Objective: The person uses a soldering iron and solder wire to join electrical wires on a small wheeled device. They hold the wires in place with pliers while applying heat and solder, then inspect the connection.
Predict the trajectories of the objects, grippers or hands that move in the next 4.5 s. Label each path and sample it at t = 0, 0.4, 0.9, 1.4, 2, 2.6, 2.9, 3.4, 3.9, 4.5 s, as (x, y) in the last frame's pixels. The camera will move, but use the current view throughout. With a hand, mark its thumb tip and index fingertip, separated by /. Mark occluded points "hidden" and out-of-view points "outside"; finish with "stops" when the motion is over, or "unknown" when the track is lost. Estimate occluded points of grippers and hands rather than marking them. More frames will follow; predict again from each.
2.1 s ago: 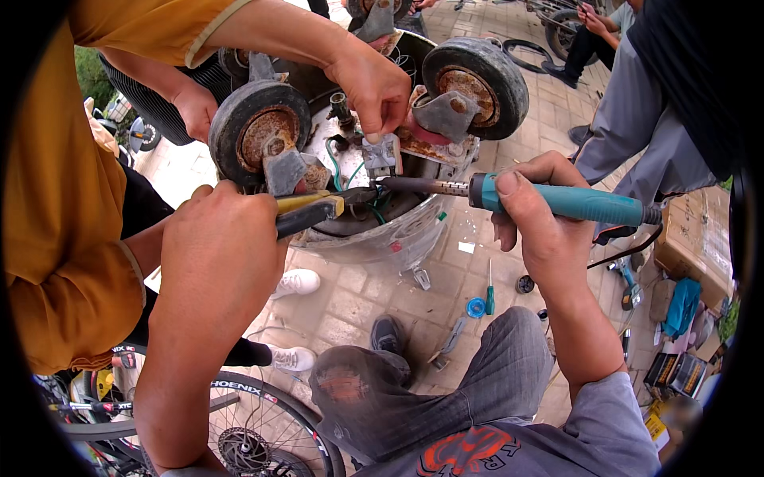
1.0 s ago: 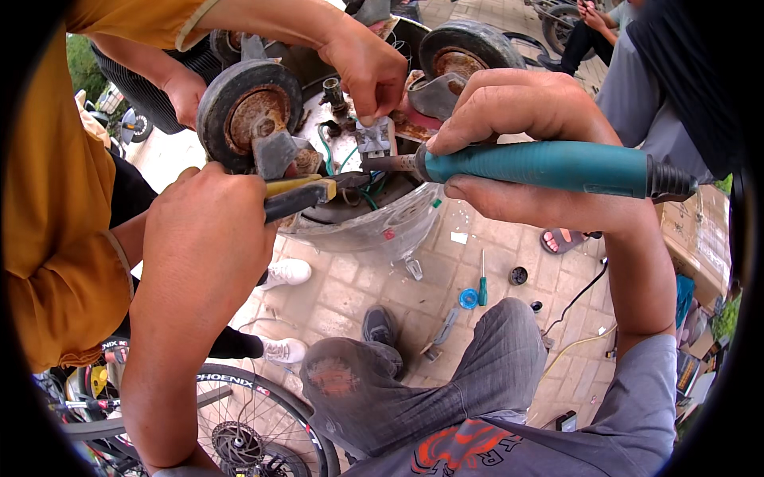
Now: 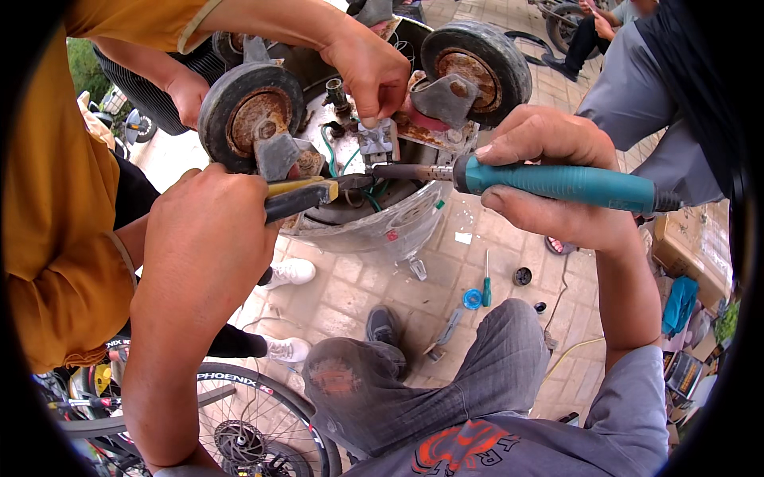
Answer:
teal soldering iron: (523, 181) (518, 190) (535, 203) (554, 246) (560, 265) (563, 270) (563, 271) (567, 274) (566, 276) (581, 273)
yellow-handled pliers: (306, 193) (304, 192) (304, 195) (303, 192) (307, 193) (307, 192) (307, 191) (305, 191) (304, 191) (281, 243)
left hand: (256, 222)/(241, 217) (257, 217)/(242, 213) (258, 218)/(240, 214) (265, 222)/(242, 216) (260, 225)/(245, 217) (259, 225)/(244, 216) (263, 223)/(242, 214) (261, 222)/(244, 214) (258, 226)/(242, 215) (222, 306)/(221, 278)
right hand: (492, 194)/(486, 163) (502, 202)/(498, 175) (522, 222)/(529, 188) (549, 273)/(561, 235) (564, 288)/(572, 253) (568, 293)/(575, 259) (570, 293)/(576, 260) (572, 295)/(580, 264) (572, 297)/(576, 266) (587, 298)/(588, 265)

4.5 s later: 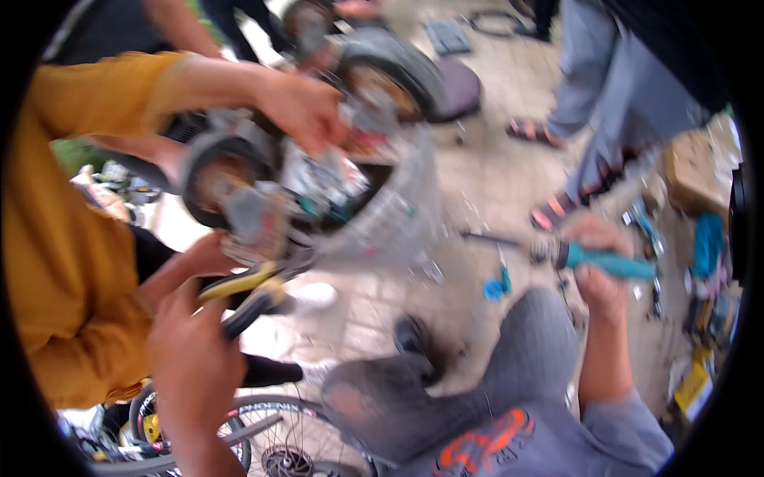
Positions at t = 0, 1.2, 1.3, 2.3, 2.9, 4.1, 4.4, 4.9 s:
teal soldering iron: (567, 254) (590, 263) (591, 262) (530, 249) (567, 267) (448, 236) (446, 241) (441, 245)
yellow-handled pliers: (254, 292) (416, 307) stops
white solder wire spool: hidden (494, 335) (495, 327) (453, 306) (299, 325) (287, 249) stops
left hand: (228, 348)/(223, 326) (483, 356)/(491, 337) (485, 353)/(494, 330) (467, 348)/(471, 292) (348, 340)/(303, 295) (306, 266)/(260, 237) stops
right hand: (577, 279)/(574, 243) (609, 272)/(601, 242) (609, 280)/(600, 244) (517, 310)/(546, 246) (581, 295)/(554, 272) (464, 264)/(431, 229) (461, 269)/(424, 240) (459, 272)/(416, 251)

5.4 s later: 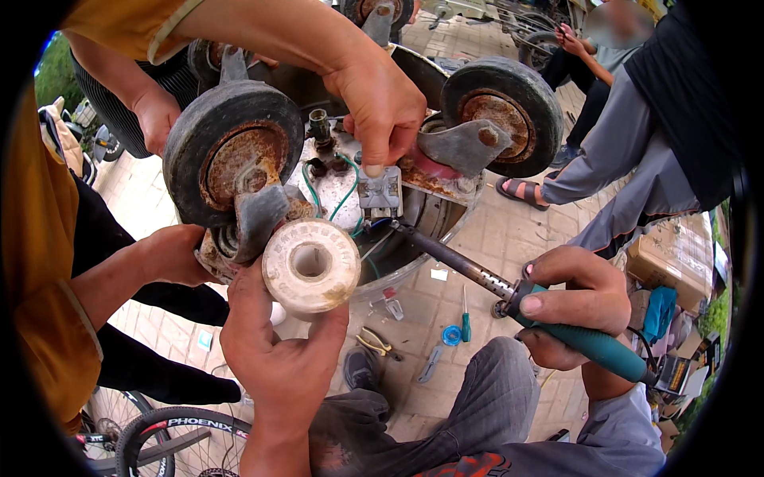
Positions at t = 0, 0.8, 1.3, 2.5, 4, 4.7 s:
white solder wire spool: (310, 266) (312, 262) (317, 257) (326, 260) stops
left hand: (329, 292)/(279, 244) (328, 289)/(283, 240) (331, 286)/(291, 240) (337, 287)/(299, 245) (337, 287)/(300, 246) (342, 301)/(300, 249)

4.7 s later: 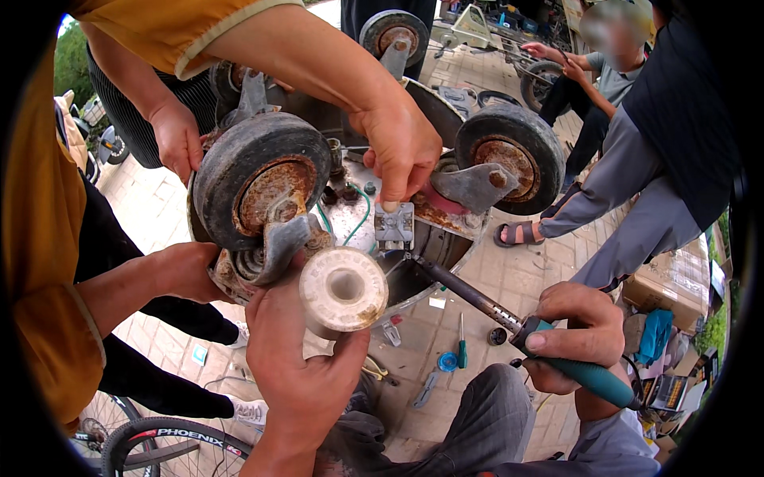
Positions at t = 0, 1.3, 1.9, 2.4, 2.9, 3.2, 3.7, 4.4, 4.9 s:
teal soldering iron: (529, 335) (520, 338) (523, 337) (521, 336) (522, 336) (519, 336) (522, 341) (512, 334) (500, 331)
white solder wire spool: (344, 289) (332, 293) (340, 290) (342, 290) (344, 290) (344, 291) (335, 295) (330, 294) (328, 294)
left hand: (355, 326)/(319, 276) (343, 318)/(307, 273) (359, 328)/(313, 274) (359, 326)/(312, 269) (356, 322)/(315, 267) (353, 321)/(316, 273) (348, 326)/(308, 278) (340, 322)/(304, 276) (340, 321)/(302, 276)
right hand: (527, 355)/(526, 343) (518, 356)/(515, 346) (513, 363)/(527, 328) (510, 361)/(524, 328) (512, 362)/(525, 330) (509, 362)/(522, 330) (513, 366)/(527, 335) (506, 359)/(515, 320) (495, 359)/(503, 321)

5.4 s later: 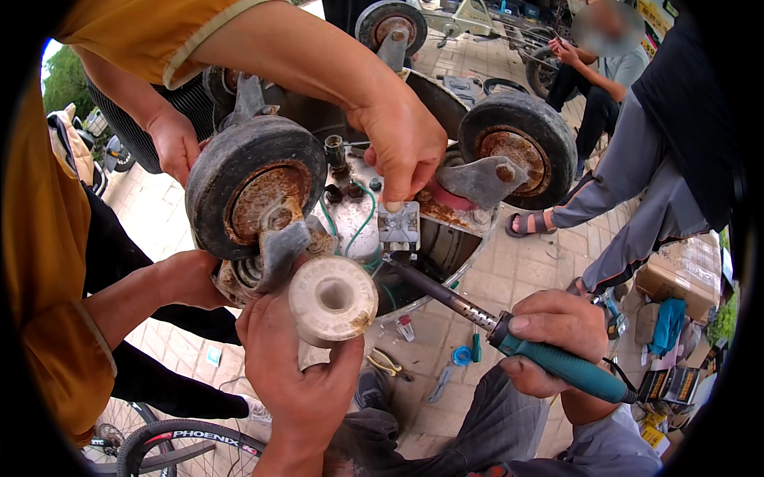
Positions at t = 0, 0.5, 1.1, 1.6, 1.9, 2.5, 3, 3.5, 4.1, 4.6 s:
white solder wire spool: (333, 298) (337, 296) (340, 293) (340, 293) (343, 291) stops
left hand: (349, 326)/(307, 283) (350, 324)/(311, 285) (351, 319)/(317, 286) (349, 319)/(319, 285) (352, 319)/(321, 283) (352, 317)/(322, 280) stops
right hand: (505, 360)/(511, 320) (505, 357)/(517, 317) (507, 358)/(520, 318) (503, 358)/(517, 317) (509, 356)/(521, 317) (504, 357)/(516, 317) (505, 358)/(515, 317) (502, 359)/(512, 318) (507, 362)/(512, 324) (502, 362)/(488, 359)

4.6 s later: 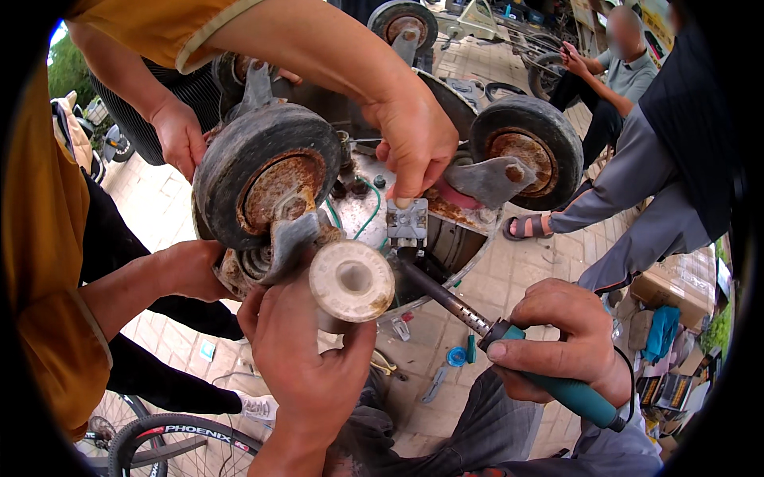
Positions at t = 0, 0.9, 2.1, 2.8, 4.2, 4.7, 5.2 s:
teal soldering iron: (504, 342) (518, 339) (513, 336) (511, 334) (520, 338) (519, 336) (534, 329)
white solder wire spool: (352, 281) (351, 280) (356, 275) (357, 274) (354, 278) (342, 291) (325, 308)
left hand: (356, 308)/(330, 270) (360, 306)/(330, 265) (364, 304)/(332, 262) (361, 303)/(331, 259) (363, 313)/(334, 264) (356, 316)/(320, 278) (343, 333)/(296, 289)
right hand: (505, 359)/(494, 354) (515, 355)/(512, 344) (511, 356)/(510, 333) (507, 357)/(512, 327) (509, 362)/(523, 326) (510, 360)/(524, 322) (525, 357)/(538, 315)

